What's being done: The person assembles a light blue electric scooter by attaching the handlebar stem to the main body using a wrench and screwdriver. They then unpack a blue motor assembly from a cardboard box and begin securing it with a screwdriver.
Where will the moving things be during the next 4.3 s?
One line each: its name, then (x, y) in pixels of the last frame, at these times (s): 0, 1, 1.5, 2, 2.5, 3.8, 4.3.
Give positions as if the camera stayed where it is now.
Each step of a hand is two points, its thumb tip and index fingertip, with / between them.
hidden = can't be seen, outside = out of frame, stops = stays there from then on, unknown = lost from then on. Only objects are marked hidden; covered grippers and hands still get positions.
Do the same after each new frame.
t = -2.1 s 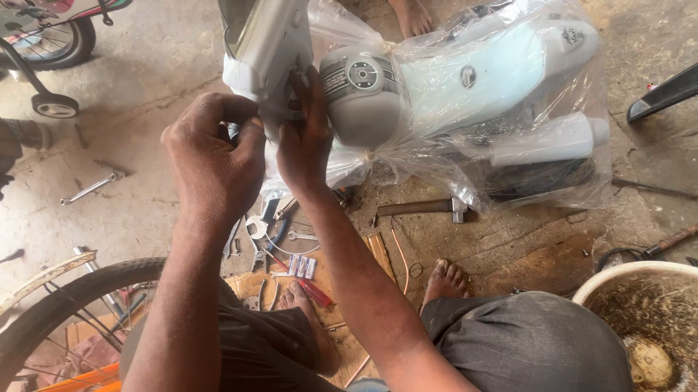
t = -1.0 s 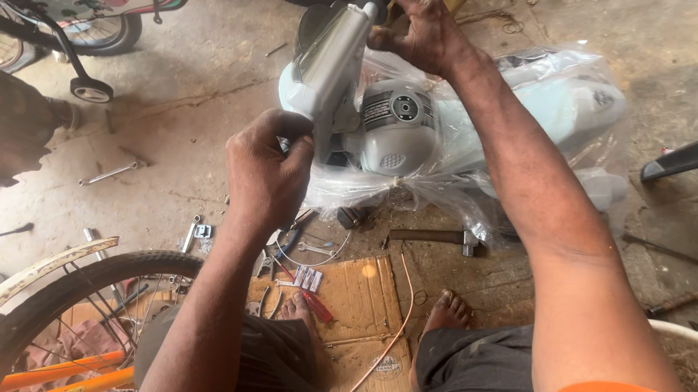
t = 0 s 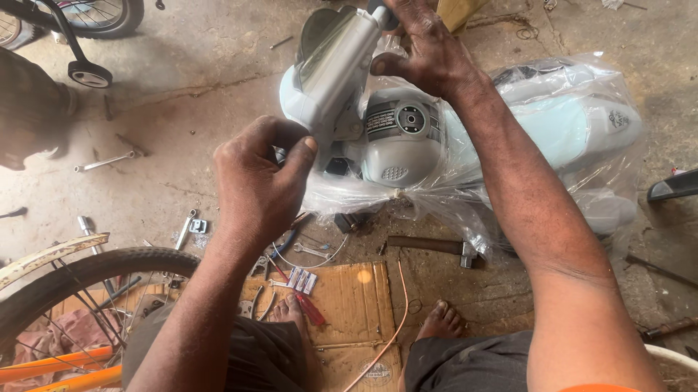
light blue toy scooter in plastic wrap: (436, 136) (440, 137) (437, 148) (373, 190) (446, 150) stops
left hand: (305, 142)/(305, 142) (305, 146)/(304, 146) (315, 129)/(309, 148) (278, 156)/(282, 179) (338, 215)/(342, 200) (353, 202)/(349, 198) (343, 206)/(341, 203)
right hand: (378, 79)/outside (369, 80)/(375, 20) unknown

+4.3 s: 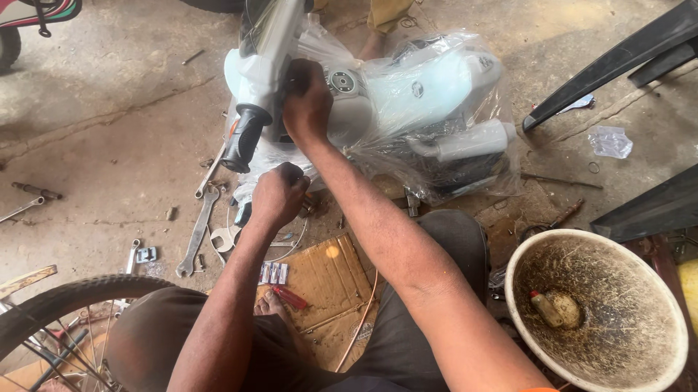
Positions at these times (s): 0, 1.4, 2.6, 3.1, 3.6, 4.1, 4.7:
left hand: (304, 179)/(301, 180) (310, 182)/(301, 177) (309, 181)/(302, 176) (314, 181)/(307, 176) (313, 185)/(308, 182) (312, 188)/(308, 183) (313, 192)/(310, 188)
right hand: (289, 74)/(291, 63) (288, 84)/(283, 71) (299, 95)/(293, 62) (299, 82)/(298, 58) (300, 92)/(293, 72) (291, 92)/(283, 97) (287, 87)/(280, 94)

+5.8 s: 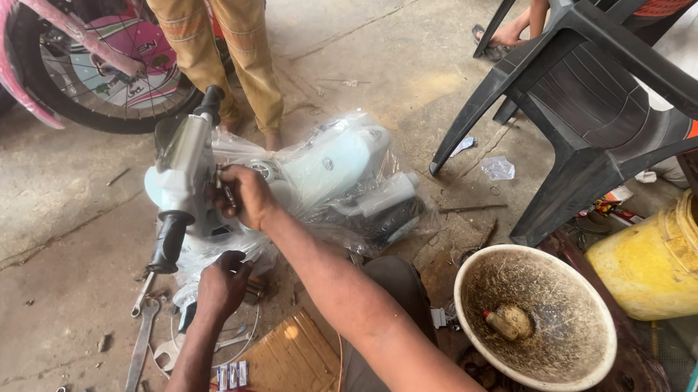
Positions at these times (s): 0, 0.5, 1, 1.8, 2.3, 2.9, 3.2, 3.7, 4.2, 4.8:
purple and silver AA batteries: (229, 196) hidden hidden hidden hidden (326, 224) (330, 236) (295, 238) (303, 239) (303, 249)
silver AA battery: hidden hidden hidden hidden hidden hidden (307, 244) (261, 250) (261, 250) (247, 271)
left hand: (249, 263)/(241, 256) (242, 258)/(234, 251) (242, 259)/(234, 252) (237, 263)/(229, 257) (243, 253)/(235, 248) (311, 230)/(314, 225) (301, 259)/(300, 244) (266, 264)/(257, 250) (248, 252)/(260, 245) (246, 252)/(252, 244)
right hand: (218, 170)/(207, 176) (200, 181)/(199, 171) (205, 185)/(198, 179) (200, 182)/(202, 168) (216, 191)/(217, 180) (317, 236)/(316, 224) (322, 251)/(316, 237) (270, 260)/(264, 253) (288, 224)/(278, 213) (275, 232)/(276, 233)

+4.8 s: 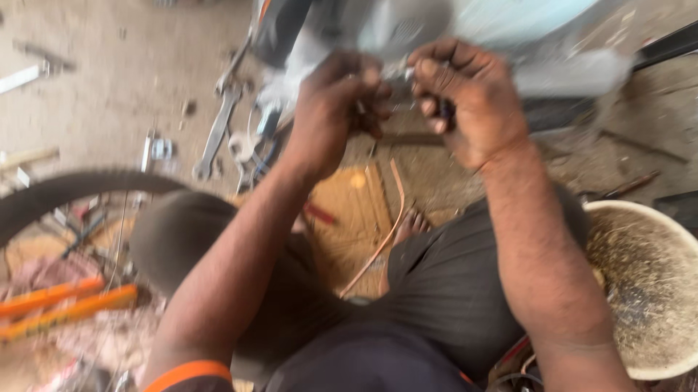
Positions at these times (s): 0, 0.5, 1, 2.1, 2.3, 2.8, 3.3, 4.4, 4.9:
purple and silver AA batteries: (445, 109) hidden hidden (394, 136) (416, 114) (486, 46) (468, 46) (421, 32) hidden
silver AA battery: (358, 103) hidden hidden (352, 139) (376, 138) (366, 122) (358, 108) (353, 100) (354, 108)
left hand: (368, 78)/(375, 69) (321, 105)/(313, 92) (289, 102)/(293, 90) (355, 97)/(375, 116) (350, 84)/(394, 114) (383, 90)/(390, 97) (373, 71)/(382, 76) (364, 65)/(374, 70) (368, 73)/(377, 73)
right hand: (420, 66)/(418, 67) (303, 181)/(309, 163) (299, 165)/(299, 168) (393, 110)/(390, 93) (386, 107)/(384, 92) (511, 15)/outside (485, 18)/outside outside unknown

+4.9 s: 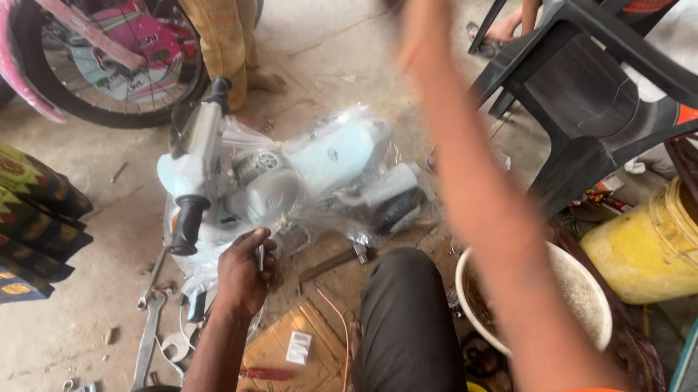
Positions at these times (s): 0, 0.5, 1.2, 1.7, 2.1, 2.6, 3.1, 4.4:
purple and silver AA batteries: hidden hidden (283, 186) (347, 161) (432, 128) (313, 180) (304, 176) (295, 189)
silver AA battery: (261, 257) (262, 237) (259, 243) (262, 248) (260, 252) (255, 244) (257, 242) (263, 239)
left hand: (261, 231)/(268, 229) (257, 214)/(263, 212) (256, 219)/(263, 218) (259, 222)/(266, 221) (258, 229)/(265, 228) (248, 224)/(254, 221) (250, 223)/(256, 223) (244, 216)/(263, 221)
right hand: outside outside (285, 172)/(280, 168) (402, 119)/(400, 119) (446, 108)/(438, 93) (304, 161)/(297, 155) (292, 164)/(285, 160) (290, 178)/(285, 174)

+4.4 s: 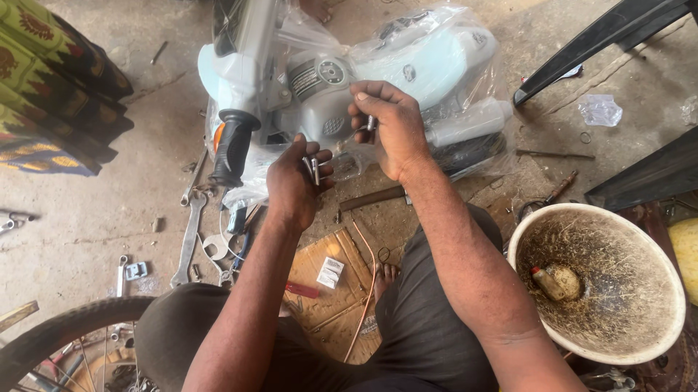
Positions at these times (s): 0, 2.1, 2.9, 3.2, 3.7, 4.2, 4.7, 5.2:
small grey battery cover: (487, 264) (487, 264) (487, 264) (476, 259) (475, 265) (456, 149) (306, 59) (294, 85)
purple and silver AA batteries: (371, 123) (518, 179) (435, 224) (434, 221) (434, 221) hidden hidden hidden
left hand: (296, 139)/(316, 147) (345, 155)/(335, 147) (360, 180)/(356, 181) (356, 178)/(353, 178) (347, 175)/(343, 173) (354, 175)/(345, 165) (309, 143)/(302, 138) (303, 128)/(279, 108)
right hand: (360, 100)/(353, 93) (513, 149)/(503, 161) (411, 232)/(416, 217) (474, 262)/(473, 244) (464, 271)/(471, 248) (432, 126)/(428, 111) (294, 61)/(283, 63) (264, 81)/(267, 79)

